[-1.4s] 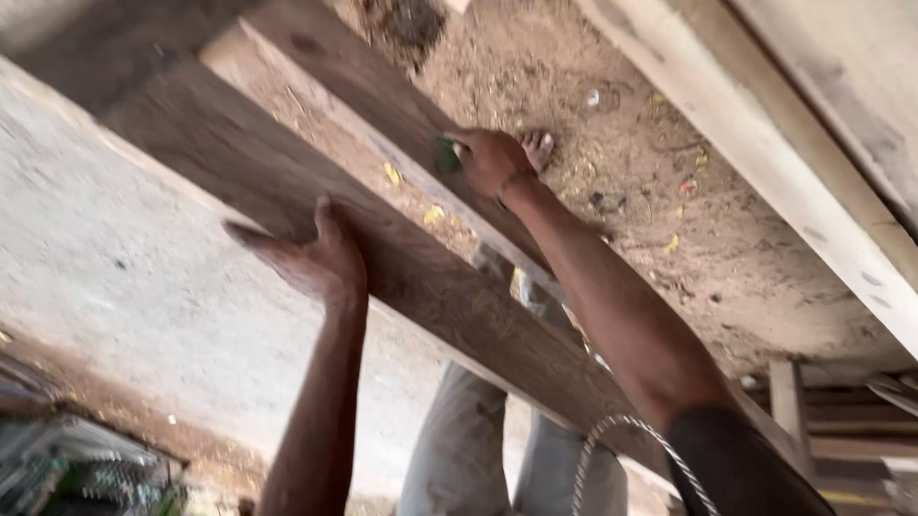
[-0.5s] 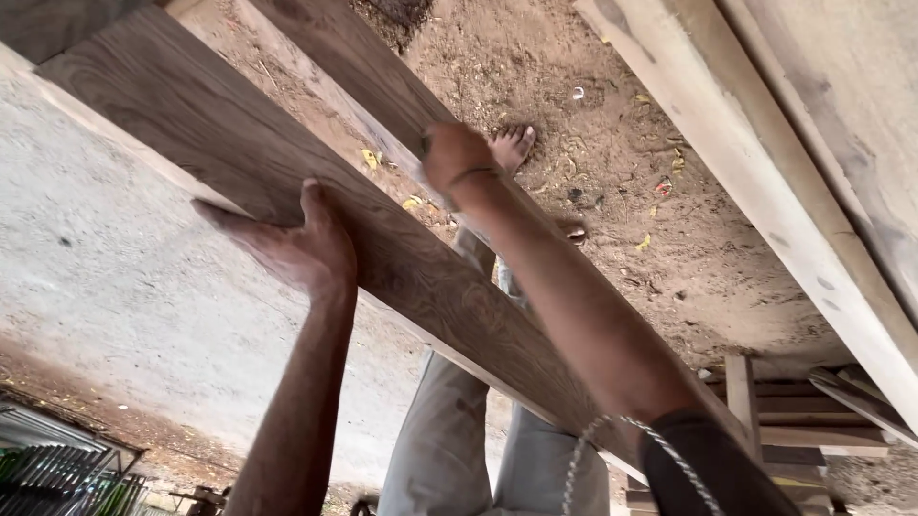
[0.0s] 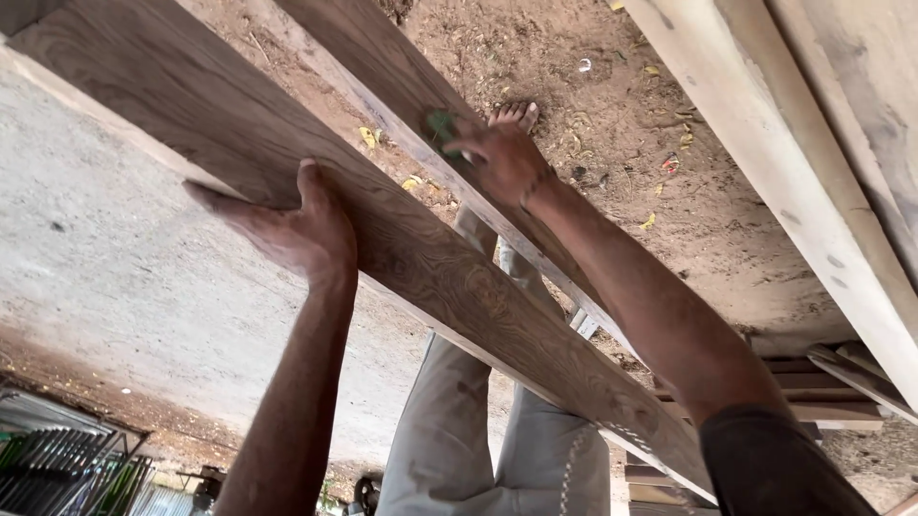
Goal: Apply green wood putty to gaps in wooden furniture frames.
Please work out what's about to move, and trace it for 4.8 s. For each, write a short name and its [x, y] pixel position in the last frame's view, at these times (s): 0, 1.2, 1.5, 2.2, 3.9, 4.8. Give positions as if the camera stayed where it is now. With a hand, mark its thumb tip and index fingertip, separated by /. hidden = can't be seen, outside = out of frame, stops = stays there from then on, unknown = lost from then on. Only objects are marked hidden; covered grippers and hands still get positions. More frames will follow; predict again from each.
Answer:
dark putty scraper with green-coated edge: [449, 135] [452, 121] [452, 115] [544, 158] [770, 442] outside
left hand: [304, 160]/[185, 189] [308, 163]/[186, 193] [304, 169]/[187, 192] [298, 155]/[178, 190] [570, 357]/[576, 321] [654, 411]/[643, 337]
right hand: [470, 156]/[444, 148] [475, 143]/[461, 138] [476, 127]/[459, 122] [538, 159]/[526, 143] [759, 448]/[775, 442] outside

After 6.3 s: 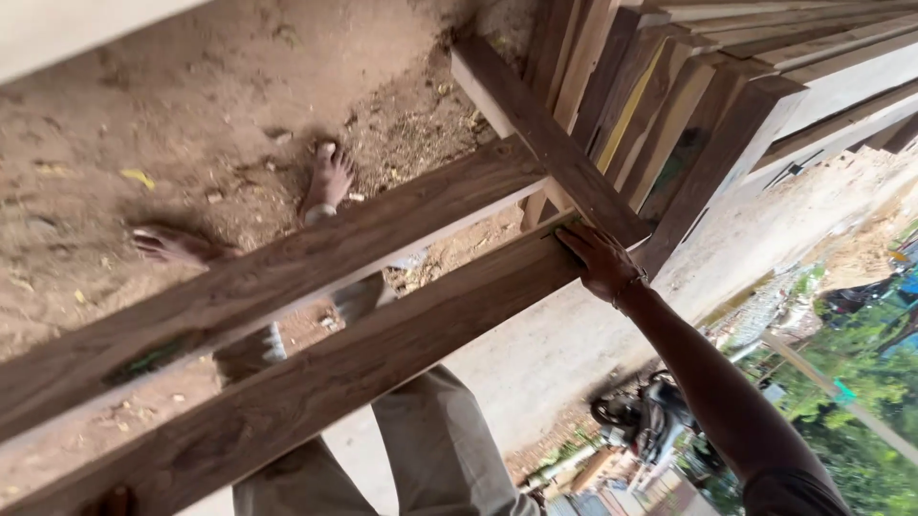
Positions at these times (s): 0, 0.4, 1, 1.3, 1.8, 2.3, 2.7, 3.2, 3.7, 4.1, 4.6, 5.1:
dark putty scraper with green-coated edge: [569, 238] [582, 227] [556, 244] [565, 232] [563, 228] [589, 215] [556, 252] [567, 235] [561, 241] [572, 226] [558, 254] [547, 240]
right hand: [585, 262]/[561, 234] [581, 228]/[571, 223] [558, 244]/[543, 231] [568, 232]/[557, 228] [571, 229]/[563, 225] [586, 215]/[580, 203] [557, 253]/[548, 250] [559, 246]/[549, 243] [560, 245]/[546, 240] [572, 231]/[564, 229] [563, 254]/[543, 245] [551, 243]/[546, 243]

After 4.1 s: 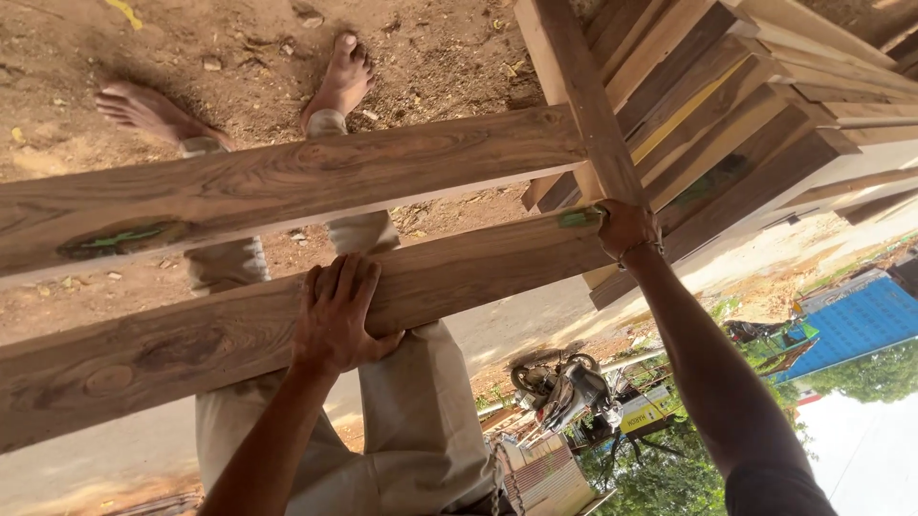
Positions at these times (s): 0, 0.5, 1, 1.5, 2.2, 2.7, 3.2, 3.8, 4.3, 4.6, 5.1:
dark putty scraper with green-coated edge: [600, 214] [579, 238] [568, 220] [631, 215] [608, 210] [598, 232] [560, 229] hidden hidden [483, 136] [614, 216]
right hand: [599, 219]/[589, 214] [584, 239]/[567, 225] [572, 224]/[565, 222] [647, 202]/[646, 192] [608, 207]/[600, 201] [599, 223]/[585, 218] [569, 217]/[553, 211] unknown

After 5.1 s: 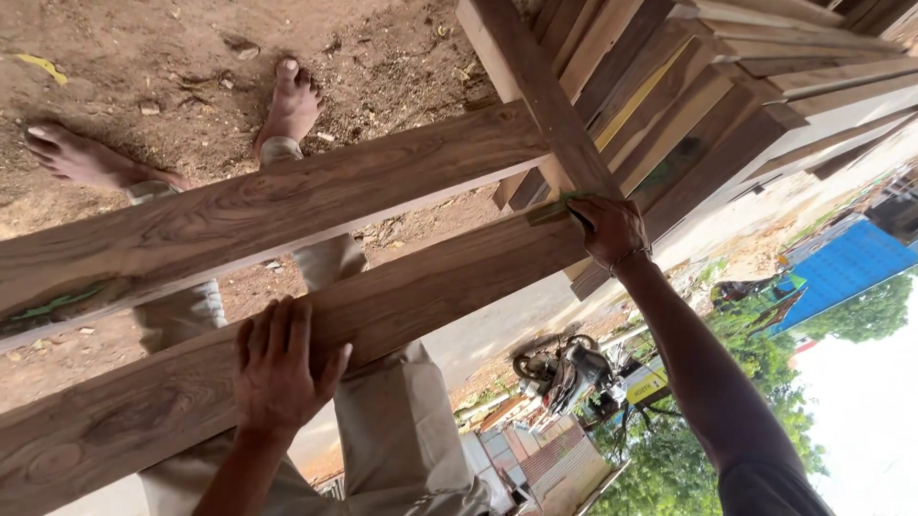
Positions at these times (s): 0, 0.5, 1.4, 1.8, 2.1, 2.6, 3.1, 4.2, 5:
dark putty scraper with green-coated edge: [579, 218] [567, 201] [569, 200] [586, 201] [534, 221] [585, 223] [542, 216] [534, 213] [278, 242]
left hand: [350, 351]/[307, 308] [339, 340]/[300, 309] stops
right hand: [583, 215]/[570, 200] [569, 197]/[562, 195] [576, 204]/[570, 203] [589, 197]/[594, 201] [542, 213]/[537, 217] [581, 215]/[567, 210] [557, 209]/[553, 217] [539, 210]/[535, 208] [289, 239]/[280, 219]

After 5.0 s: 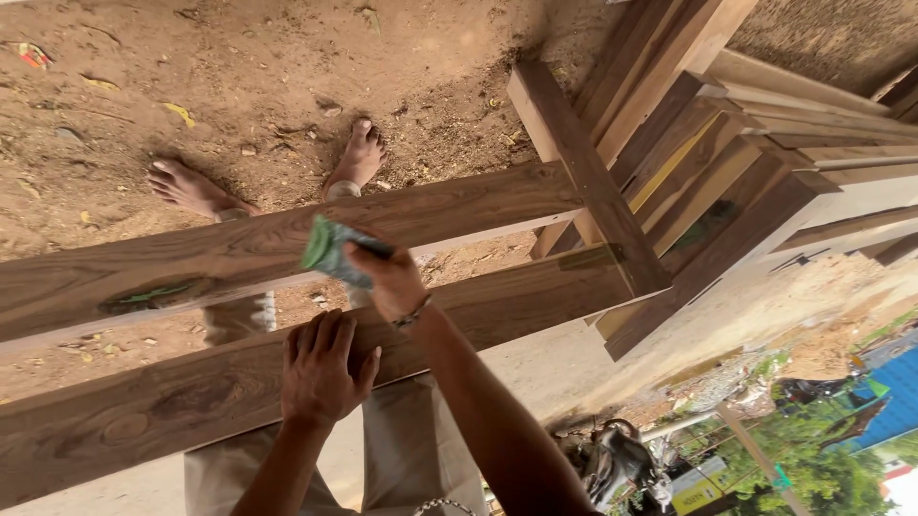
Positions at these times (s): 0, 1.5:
left hand: [374, 350]/[348, 317] outside
right hand: [351, 249]/[346, 234] [213, 322]/[208, 274]

